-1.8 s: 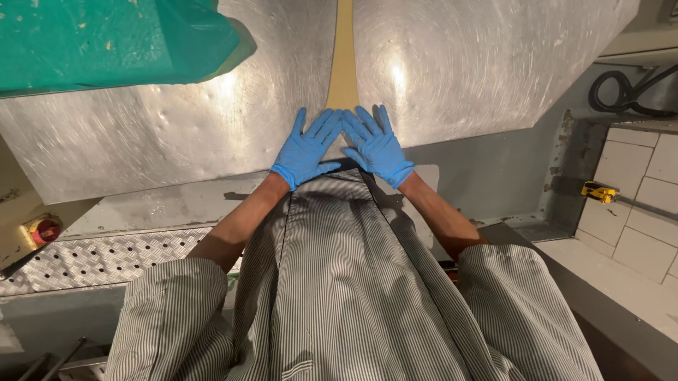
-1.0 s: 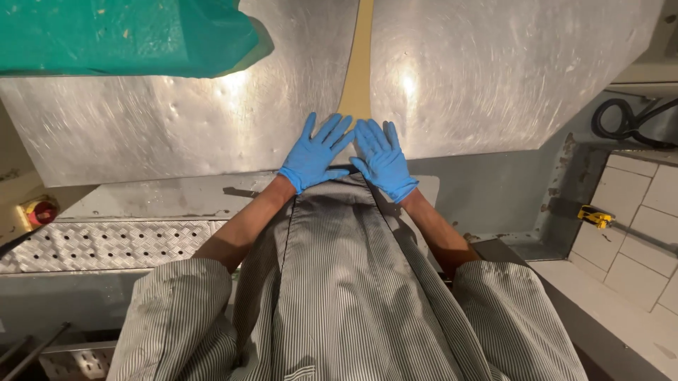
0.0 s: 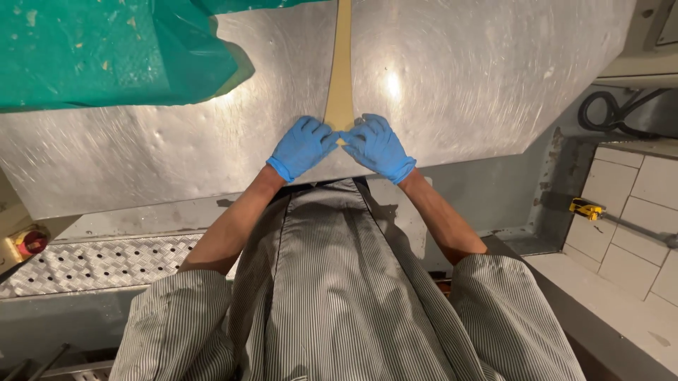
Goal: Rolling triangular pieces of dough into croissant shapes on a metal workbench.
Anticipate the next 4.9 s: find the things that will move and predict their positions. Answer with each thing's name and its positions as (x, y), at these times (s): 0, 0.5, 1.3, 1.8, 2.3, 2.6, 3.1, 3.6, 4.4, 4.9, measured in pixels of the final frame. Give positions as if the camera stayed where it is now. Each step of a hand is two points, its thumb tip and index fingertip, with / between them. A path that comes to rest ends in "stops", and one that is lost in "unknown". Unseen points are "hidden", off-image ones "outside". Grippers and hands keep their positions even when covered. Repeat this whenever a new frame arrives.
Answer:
dough triangle / rolled croissant: (339, 106) (338, 105) (335, 113) (354, 92) (420, 107) (426, 110) (423, 95) (418, 100) (437, 115) (437, 124)
left hand: (331, 145)/(335, 134) (329, 139)/(335, 126) (326, 136)/(329, 118) (348, 108)/(345, 82) (418, 129)/(418, 95) (408, 123)/(412, 98) (413, 108)/(430, 80) (400, 109)/(416, 85) (416, 121)/(432, 91) (429, 141)/(442, 105)
right hand: (344, 145)/(343, 130) (342, 145)/(342, 126) (341, 138)/(340, 117) (351, 126)/(356, 68) (431, 120)/(440, 107) (439, 127)/(450, 116) (442, 123)/(458, 111) (436, 115)/(451, 112) (463, 127)/(477, 127) (463, 138)/(481, 131)

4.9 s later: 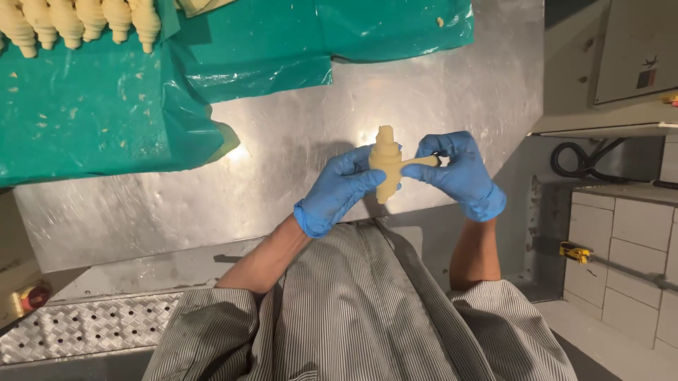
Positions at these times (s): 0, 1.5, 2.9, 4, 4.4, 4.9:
dough triangle / rolled croissant: (386, 162) (388, 152) (149, 103) hidden hidden hidden
left hand: (378, 175)/(388, 148) (392, 165)/(396, 139) (164, 111)/(165, 111) outside outside outside
right hand: (407, 171)/(421, 165) (406, 159)/(413, 154) (290, 111)/(295, 65) (399, 124)/(409, 107) (399, 125)/(417, 104) (409, 125)/(424, 104)

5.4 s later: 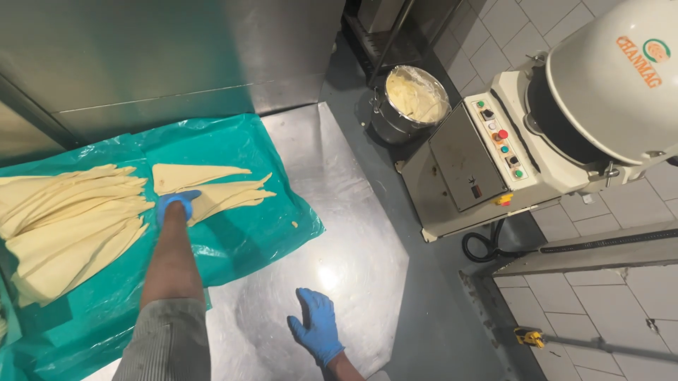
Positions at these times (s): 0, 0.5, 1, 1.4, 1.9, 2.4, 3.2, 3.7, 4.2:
dough triangle / rolled croissant: hidden hidden (206, 221) (207, 218) (207, 216) (204, 219) (203, 224) (231, 144) (238, 330)
small stack of dough triangles: (220, 198) (219, 198) (218, 214) (219, 208) (218, 206) (212, 211) (219, 210) (216, 216) (206, 225)
left hand: (200, 190)/(188, 197) (204, 195)/(191, 192) (203, 230)/(206, 218) (214, 234)/(208, 218) (211, 234)/(207, 218) (210, 234)/(206, 220) (217, 235)/(210, 225) (208, 242)/(201, 234) (222, 353)/(235, 336)
right hand: (291, 318)/(301, 290) (232, 246)/(245, 211) (216, 243)/(211, 205) (216, 235)/(211, 209) (213, 233)/(211, 200) (217, 230)/(211, 212) (209, 214)/(204, 209) (238, 132)/(236, 134) (255, 373)/(239, 356)

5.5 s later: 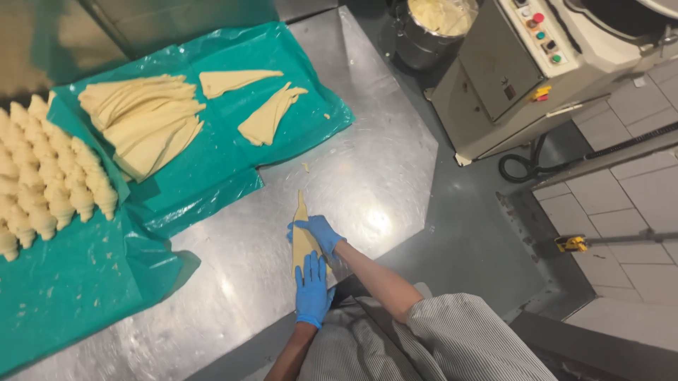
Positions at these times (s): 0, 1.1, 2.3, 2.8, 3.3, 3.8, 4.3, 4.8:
left hand: (334, 286)/(320, 256) (338, 306)/(324, 274) (341, 309)/(327, 275) (317, 319)/(296, 284) (315, 316)/(301, 274) (313, 309)/(301, 268) (319, 302)/(300, 265) (312, 289)/(300, 264)
right hand: (294, 226)/(290, 231) (272, 154)/(265, 162) (265, 122)/(261, 128) (320, 287)/(313, 254) (320, 300)/(313, 270) (316, 297)/(306, 268) (311, 294)/(305, 264) (310, 274)/(303, 264)

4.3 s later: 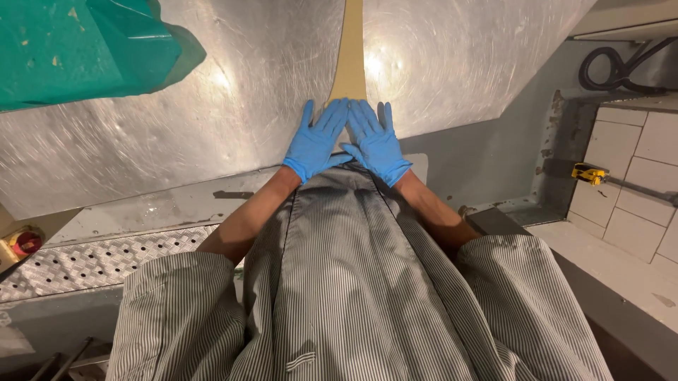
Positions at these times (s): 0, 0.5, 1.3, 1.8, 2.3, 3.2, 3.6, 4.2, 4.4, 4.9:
dough triangle / rolled croissant: (350, 74) (348, 75) (351, 70) (353, 71) (354, 72) (349, 67) (344, 79) (352, 99) (355, 98) (353, 93)
left hand: (351, 161)/(346, 111) (347, 144)/(344, 109) (339, 122)/(345, 111) (342, 120)/(344, 106) (348, 110)/(351, 93) (347, 88)/(349, 62) (324, 86)/(331, 58) (346, 122)/(354, 81) (338, 118)/(347, 77) (339, 110)/(347, 77)
right hand: (344, 148)/(350, 112) (352, 126)/(350, 110) (357, 123)/(358, 110) (357, 121)/(359, 104) (360, 113)/(360, 95) (350, 100)/(367, 37) (352, 89)/(357, 68) (368, 113)/(386, 99) (373, 114)/(387, 101) (370, 107)/(387, 95)

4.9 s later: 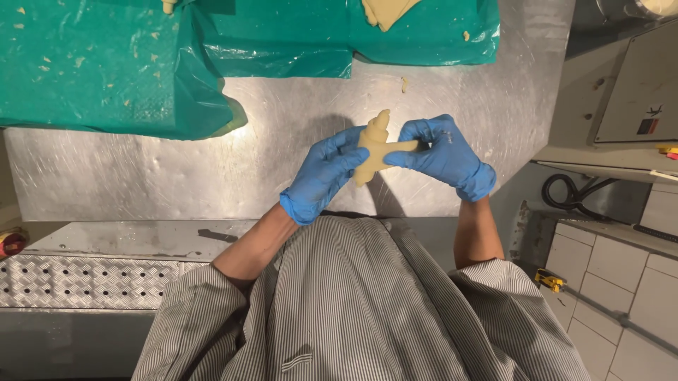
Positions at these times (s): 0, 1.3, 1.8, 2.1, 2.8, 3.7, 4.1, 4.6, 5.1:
dough triangle / rolled croissant: (373, 148) (379, 146) (381, 150) (381, 153) (380, 154) (372, 150) (350, 143) (298, 120) (214, 68)
left hand: (363, 158)/(370, 135) (368, 157)/(379, 132) (366, 162)/(376, 134) (366, 164)/(378, 136) (370, 167)/(382, 139) (365, 163)/(375, 134) (349, 156)/(358, 125) (287, 132)/(303, 108) (204, 80)/(224, 58)
right hand: (387, 159)/(400, 153) (393, 160)/(405, 152) (395, 165)/(406, 156) (396, 165)/(408, 154) (393, 166)/(408, 157) (390, 160)/(402, 151) (368, 146)/(379, 140) (313, 110)/(321, 104) (226, 50)/(230, 13)

